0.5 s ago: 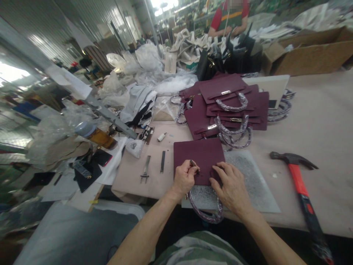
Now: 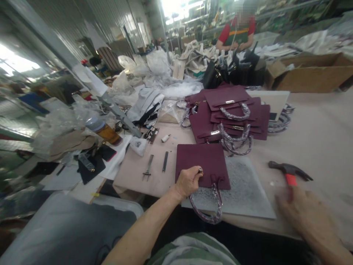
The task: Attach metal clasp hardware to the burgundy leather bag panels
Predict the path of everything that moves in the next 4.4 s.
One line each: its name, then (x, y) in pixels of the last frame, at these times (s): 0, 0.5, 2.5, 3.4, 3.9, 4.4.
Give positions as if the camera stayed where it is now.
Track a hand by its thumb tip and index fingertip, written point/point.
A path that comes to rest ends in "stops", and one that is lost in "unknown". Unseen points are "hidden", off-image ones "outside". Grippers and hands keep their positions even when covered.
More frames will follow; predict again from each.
red-handled claw hammer: (293, 186) (289, 192) hidden (297, 187) stops
thin metal hole punch: (200, 172) (199, 170) (171, 151) (171, 157) stops
left hand: (200, 173)/(203, 174) (200, 173)/(201, 175) (174, 159)/(175, 158) unknown

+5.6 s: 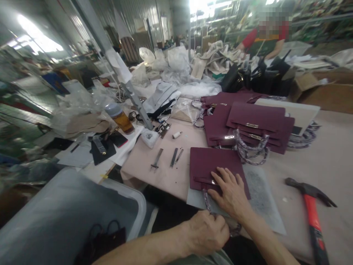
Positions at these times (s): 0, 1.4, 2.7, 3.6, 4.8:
two-pronged metal punch tool: (157, 159) (168, 152) (186, 165) (177, 173) (178, 168)
left hand: (221, 234)/(220, 231) (174, 156)/(171, 156) (193, 167)/(193, 166) (184, 173)/(185, 172) (185, 168)/(185, 166)
right hand: (212, 186)/(212, 173) (210, 185)/(211, 172) (211, 183)/(211, 171) (198, 172)/(206, 167) (197, 172)/(204, 169)

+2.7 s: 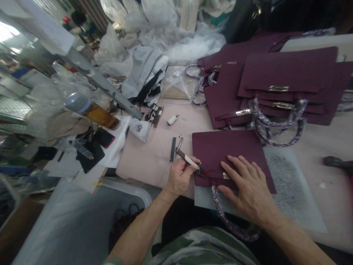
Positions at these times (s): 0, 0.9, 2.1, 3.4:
two-pronged metal punch tool: (189, 160) (178, 172) (178, 166) (186, 167)
left hand: (196, 164)/(197, 162) (187, 175)/(188, 171) (186, 169)/(187, 164) (194, 170)/(195, 166)
right hand: (223, 181)/(222, 164) (205, 166)/(214, 159) (203, 166)/(212, 160) (204, 163)/(213, 162)

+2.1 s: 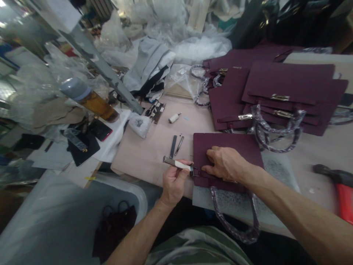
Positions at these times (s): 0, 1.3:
two-pronged metal punch tool: (179, 164) (188, 166)
left hand: (189, 168)/(189, 163) (196, 169)/(197, 166)

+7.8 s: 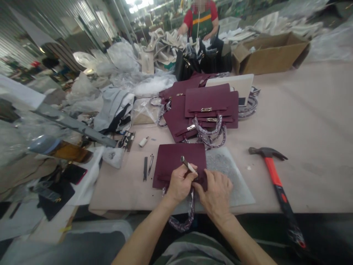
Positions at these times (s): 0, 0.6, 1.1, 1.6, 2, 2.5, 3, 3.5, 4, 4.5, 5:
right hand: (197, 179)/(205, 172) (203, 182)/(200, 172) (203, 180)/(200, 174) (203, 180)/(200, 174) (203, 181)/(200, 175) (207, 183)/(197, 181) (207, 183)/(198, 180) (208, 183)/(198, 180) (208, 183)/(202, 182) (209, 186)/(196, 181) (208, 186)/(197, 181)

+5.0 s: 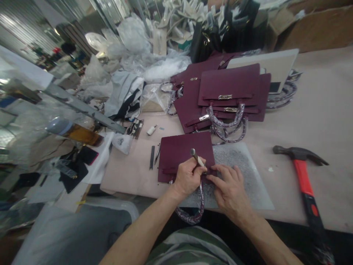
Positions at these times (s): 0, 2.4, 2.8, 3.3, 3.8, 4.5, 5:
two-pronged metal punch tool: (198, 159) (198, 170) (179, 152) (130, 161) stops
left hand: (202, 166)/(206, 163) (210, 173)/(208, 171) (191, 156)/(194, 155) (137, 166)/(136, 168) (167, 178)/(171, 177) (166, 180)/(174, 174) (148, 159)/(150, 158)

